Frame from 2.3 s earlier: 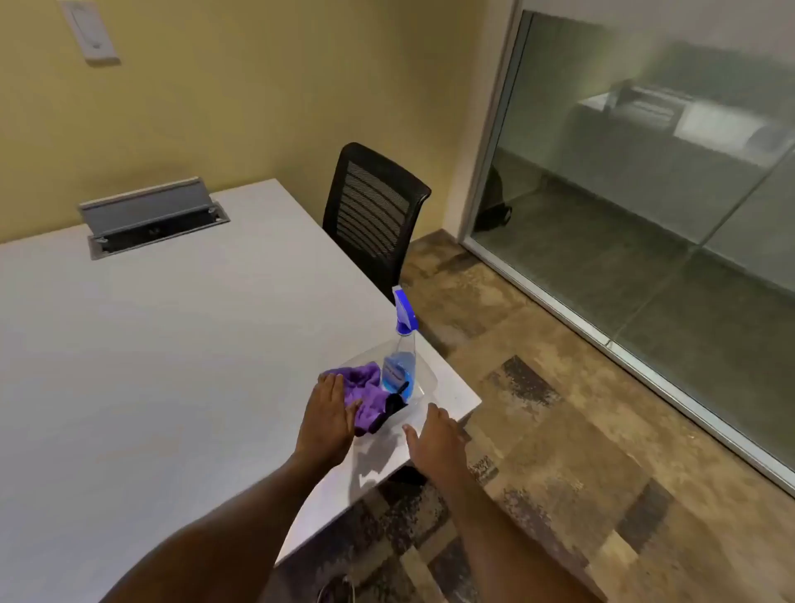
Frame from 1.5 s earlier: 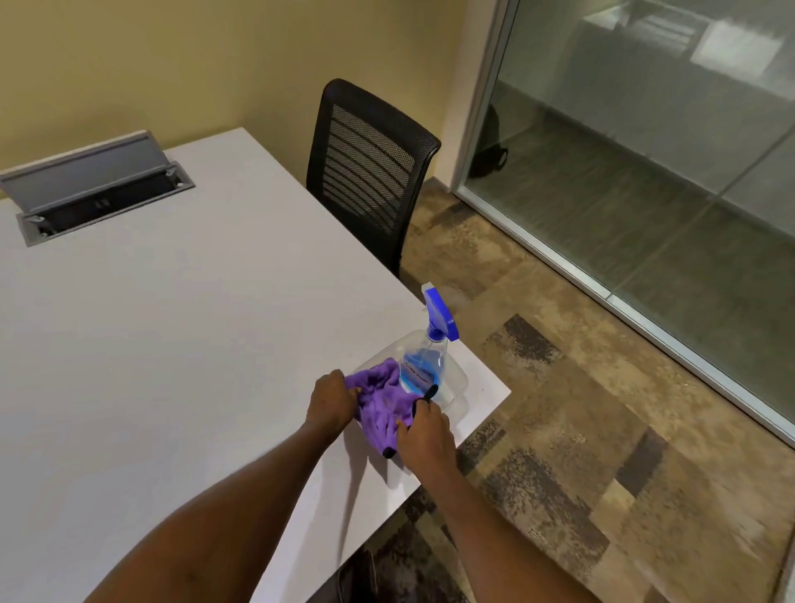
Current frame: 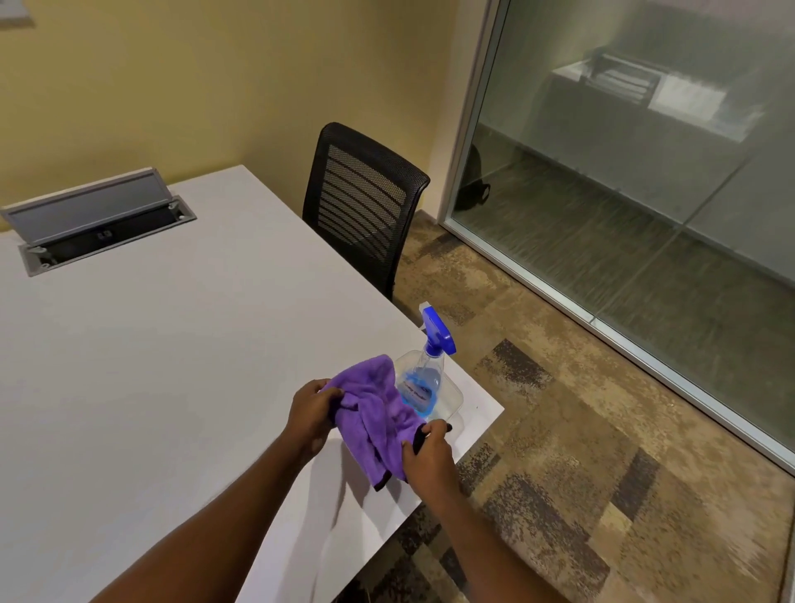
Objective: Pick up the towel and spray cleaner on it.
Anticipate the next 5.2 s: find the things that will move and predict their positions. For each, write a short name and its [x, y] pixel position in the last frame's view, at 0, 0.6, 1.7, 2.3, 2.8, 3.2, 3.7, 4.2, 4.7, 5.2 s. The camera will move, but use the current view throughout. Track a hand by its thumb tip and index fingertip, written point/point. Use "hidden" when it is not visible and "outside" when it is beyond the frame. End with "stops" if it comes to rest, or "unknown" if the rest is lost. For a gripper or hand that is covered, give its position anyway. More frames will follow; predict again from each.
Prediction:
purple towel with black trim: [374, 418] [333, 438] [350, 448] [333, 426] [345, 391] [357, 392] [362, 399] [357, 402] [345, 405] [334, 416]
spray bottle of blue cleaner: [425, 375] [425, 375] [425, 375] [425, 369] [449, 395] [470, 428] [471, 458] [468, 476] [439, 414] [414, 369]
left hand: [339, 395]/[345, 393] [300, 407]/[305, 399] [331, 456]/[337, 437] [308, 426]/[327, 417] [321, 394]/[334, 381] [338, 393]/[350, 377] [345, 396]/[357, 381] [343, 398]/[352, 382] [327, 410]/[334, 391] [312, 421]/[321, 402]
right hand: [403, 438]/[422, 429] [377, 432]/[400, 414] [425, 375]/[461, 356] [409, 331]/[421, 325] [383, 354]/[389, 350] [380, 396]/[397, 386] [377, 431]/[390, 413] [375, 440]/[395, 426] [401, 362]/[405, 343] [409, 339]/[416, 317]

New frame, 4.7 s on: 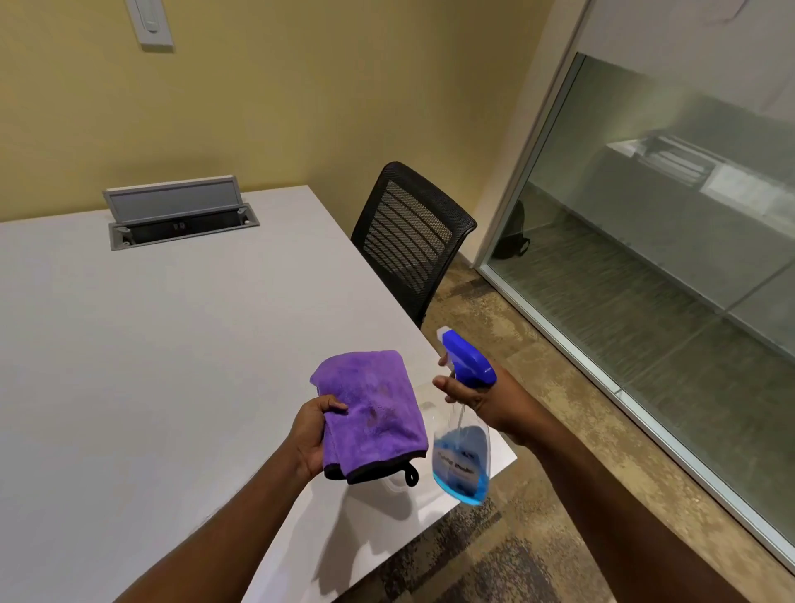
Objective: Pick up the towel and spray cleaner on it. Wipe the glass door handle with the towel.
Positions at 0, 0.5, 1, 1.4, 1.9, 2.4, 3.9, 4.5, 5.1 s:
purple towel with black trim: [370, 414] [359, 423] [355, 424] [356, 424] [371, 432] [417, 493] hidden hidden hidden
spray bottle of blue cleaner: [462, 435] [441, 393] [439, 398] [439, 398] [446, 397] [446, 397] hidden hidden hidden
left hand: [355, 414]/[362, 400] [339, 422]/[349, 407] [336, 423]/[344, 411] [335, 421]/[344, 410] [349, 431]/[361, 417] [397, 481]/[408, 472] unknown
right hand: [435, 380]/[439, 365] [440, 364]/[449, 346] [433, 367]/[446, 347] [429, 379]/[446, 367] [471, 407]/[492, 405] [476, 466]/[474, 478] unknown

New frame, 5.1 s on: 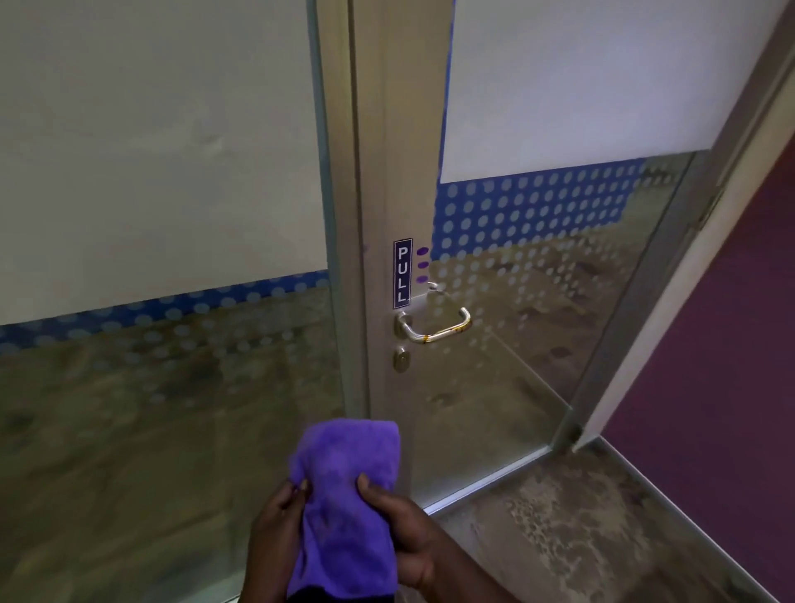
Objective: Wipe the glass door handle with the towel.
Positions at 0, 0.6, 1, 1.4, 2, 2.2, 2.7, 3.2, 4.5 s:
purple towel with black trim: [347, 510] [435, 432] [496, 387] [510, 361] [497, 335] [487, 329] [473, 329] [458, 336] [414, 337]
left hand: [306, 490]/[315, 484] [376, 400]/[382, 399] [360, 276]/[345, 260] [383, 243]/[359, 213] [383, 214]/[353, 177] [383, 217]/[350, 178] [381, 218]/[348, 182] stops
right hand: [342, 490]/[317, 495] [436, 409]/[404, 418] [497, 376]/[477, 380] [513, 349]/[497, 351] [489, 330]/[489, 327] [478, 324]/[479, 316] [466, 328]/[473, 306] [445, 349]/[457, 322] [402, 317]/[411, 326]

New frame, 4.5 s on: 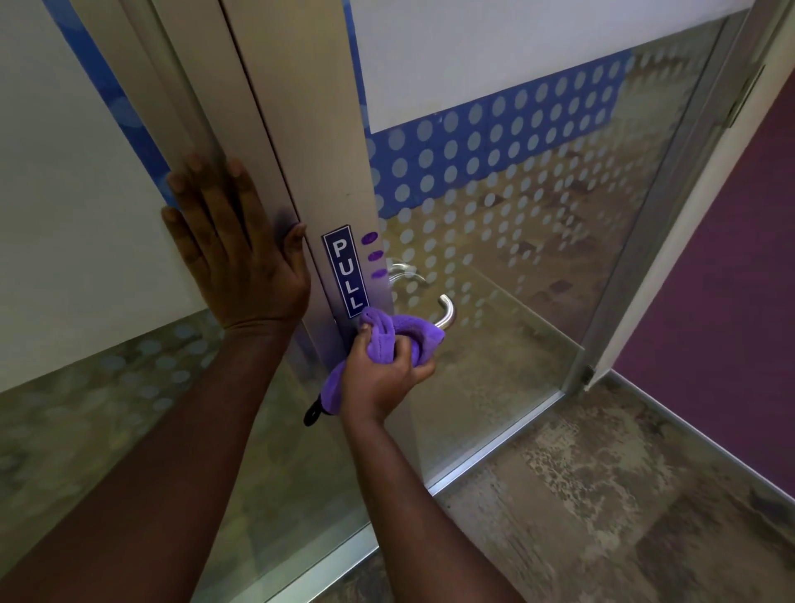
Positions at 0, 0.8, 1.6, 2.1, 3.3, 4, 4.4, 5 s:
purple towel with black trim: [383, 351] [413, 348] [450, 329] [442, 333] [383, 350] [381, 379] [417, 394] [487, 348]
right hand: [362, 328]/[377, 336] [395, 340]/[413, 337] [434, 302]/[436, 284] [426, 303]/[440, 303] [344, 356]/[371, 348] [358, 409]/[367, 378] [405, 420]/[400, 392] [465, 364]/[474, 348]

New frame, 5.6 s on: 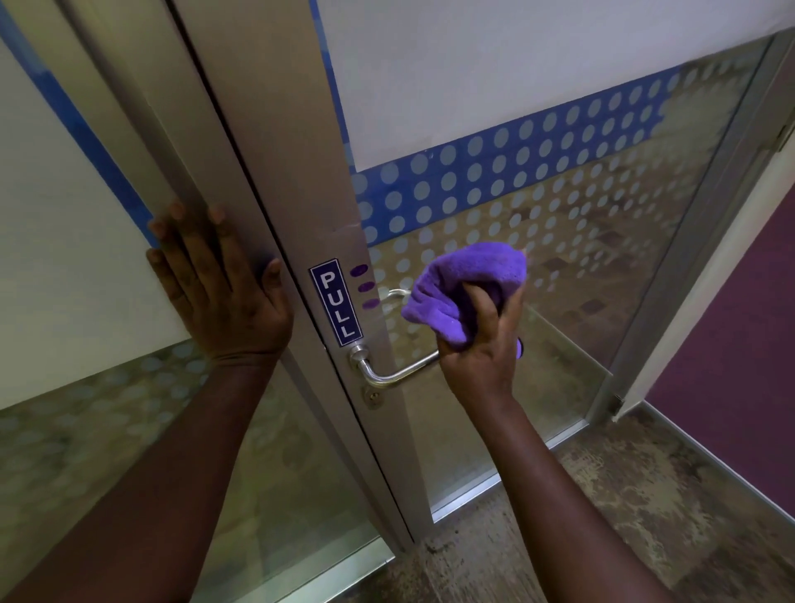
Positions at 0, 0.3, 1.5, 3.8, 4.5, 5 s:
purple towel with black trim: [466, 296] [418, 264] [426, 312] [428, 297] [491, 246] [433, 294]
left hand: [267, 251]/[205, 208] [266, 255]/[205, 209] [265, 252]/[201, 210] [263, 250]/[191, 219] [263, 254]/[201, 212] [263, 255]/[200, 214]
right hand: [436, 315]/[460, 274] [402, 284]/[392, 242] [412, 325]/[381, 323] [423, 337]/[402, 338] [449, 264]/[442, 262] [428, 334]/[413, 340]

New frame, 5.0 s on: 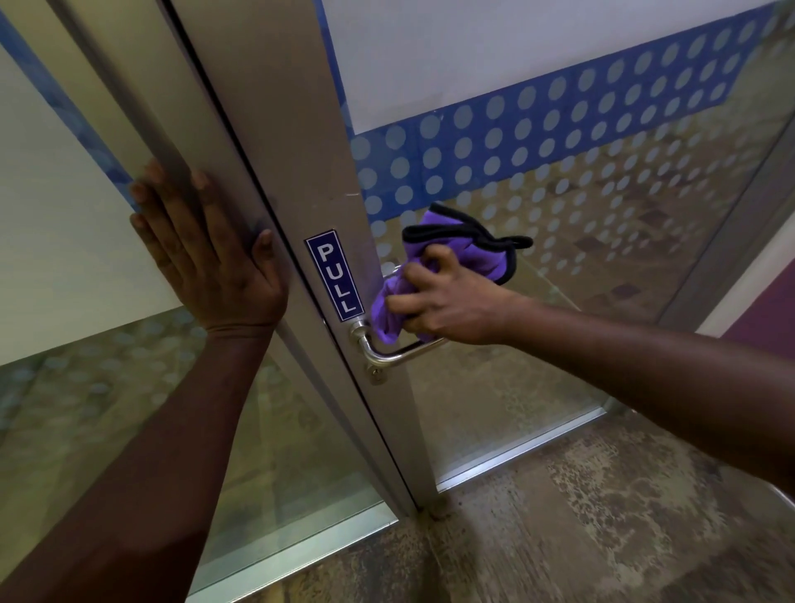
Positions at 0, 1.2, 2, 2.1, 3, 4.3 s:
purple towel with black trim: [441, 271] [450, 212] [444, 270] [442, 276] [497, 272] [361, 418]
left hand: [255, 222]/[188, 175] [253, 221]/[187, 172] [253, 224]/[188, 173] [254, 222]/[188, 173] [255, 216]/[190, 172] [285, 455]/[264, 406]
right hand: [433, 313]/[417, 318] [418, 245]/[402, 243] [427, 320]/[409, 317] [427, 329]/[410, 326] [462, 286]/[444, 278] [334, 426]/[300, 399]

